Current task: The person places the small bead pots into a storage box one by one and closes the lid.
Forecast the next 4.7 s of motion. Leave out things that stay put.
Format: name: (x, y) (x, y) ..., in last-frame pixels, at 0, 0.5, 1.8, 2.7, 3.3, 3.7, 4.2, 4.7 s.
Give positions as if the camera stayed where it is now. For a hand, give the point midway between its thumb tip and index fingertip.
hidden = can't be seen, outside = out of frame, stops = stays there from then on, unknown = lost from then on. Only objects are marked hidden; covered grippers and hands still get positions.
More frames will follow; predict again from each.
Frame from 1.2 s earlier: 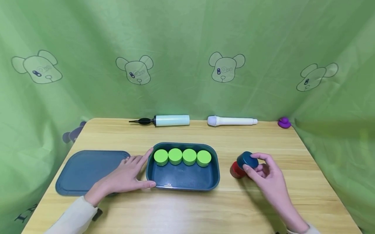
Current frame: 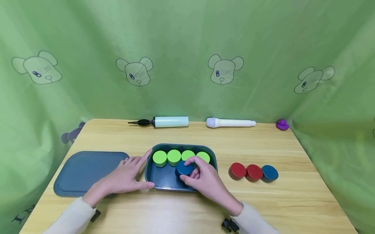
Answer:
blue bead pot: (185, 170) (165, 174) (157, 172) stops
right hand: (192, 170) (174, 175) (179, 170) (216, 162) (249, 162) (264, 166) (275, 169) (274, 174)

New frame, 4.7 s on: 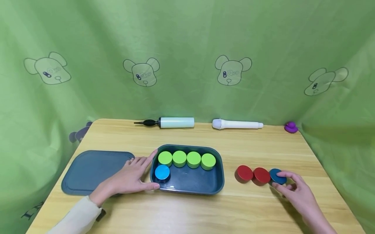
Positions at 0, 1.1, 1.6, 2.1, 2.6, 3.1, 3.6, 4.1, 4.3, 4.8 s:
blue bead pot: (277, 177) (285, 171) (271, 168) (246, 164) (219, 166) (199, 169) (182, 173) (178, 174) stops
right hand: (282, 178) (291, 169) (280, 166) (255, 163) (227, 166) (208, 170) (190, 174) (188, 176) (188, 176) (195, 173)

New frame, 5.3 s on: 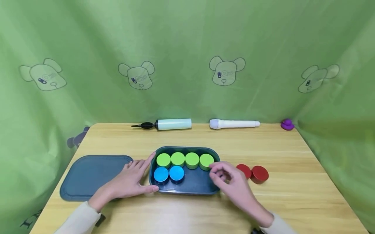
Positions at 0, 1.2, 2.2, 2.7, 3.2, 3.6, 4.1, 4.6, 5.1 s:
red bead pot: (260, 174) (259, 173) (254, 163) (232, 162) (212, 168) (200, 172) (194, 175) stops
right hand: (220, 173) (264, 174) (261, 162) (240, 162) (219, 169) (207, 173) (201, 176) (203, 176) (210, 173)

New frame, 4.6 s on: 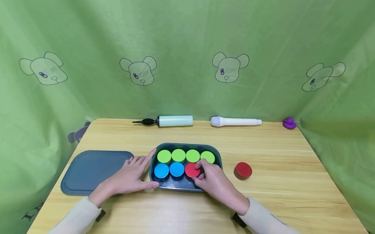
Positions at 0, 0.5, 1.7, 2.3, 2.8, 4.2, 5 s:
red bead pot: (243, 171) (243, 171) (243, 170) (243, 169) (236, 165) (210, 172) (208, 173)
right hand: (204, 174) (211, 170) (250, 171) (251, 170) (245, 164) (218, 174) (218, 175)

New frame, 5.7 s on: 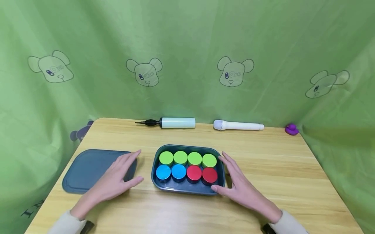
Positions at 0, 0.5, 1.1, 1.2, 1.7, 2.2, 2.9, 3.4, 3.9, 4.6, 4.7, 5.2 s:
dark blue box lid: (100, 171) (100, 171) (100, 171) (100, 171) (101, 172) (103, 172) (104, 169) (102, 165) (109, 163) (126, 157) (131, 156) (155, 155)
left hand: (151, 162) (118, 160) (99, 160) (97, 160) (92, 163) (88, 165) (87, 162) (82, 158) (87, 155) (105, 148) (109, 147) (133, 144)
right hand: (223, 168) (224, 169) (225, 169) (225, 169) (224, 169) (224, 169) (224, 169) (225, 169) (225, 170) (225, 161) (224, 159) (213, 153)

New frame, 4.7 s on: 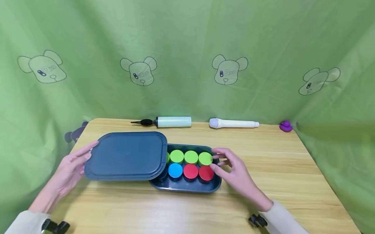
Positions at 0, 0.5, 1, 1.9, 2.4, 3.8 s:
dark blue box lid: (127, 156) (151, 154) (165, 154) (185, 150) (187, 145) (185, 168)
left hand: (104, 147) (129, 144) (143, 143) (158, 147) (159, 145) (167, 159)
right hand: (220, 157) (209, 151) (210, 149) (231, 148) (234, 151) (222, 165)

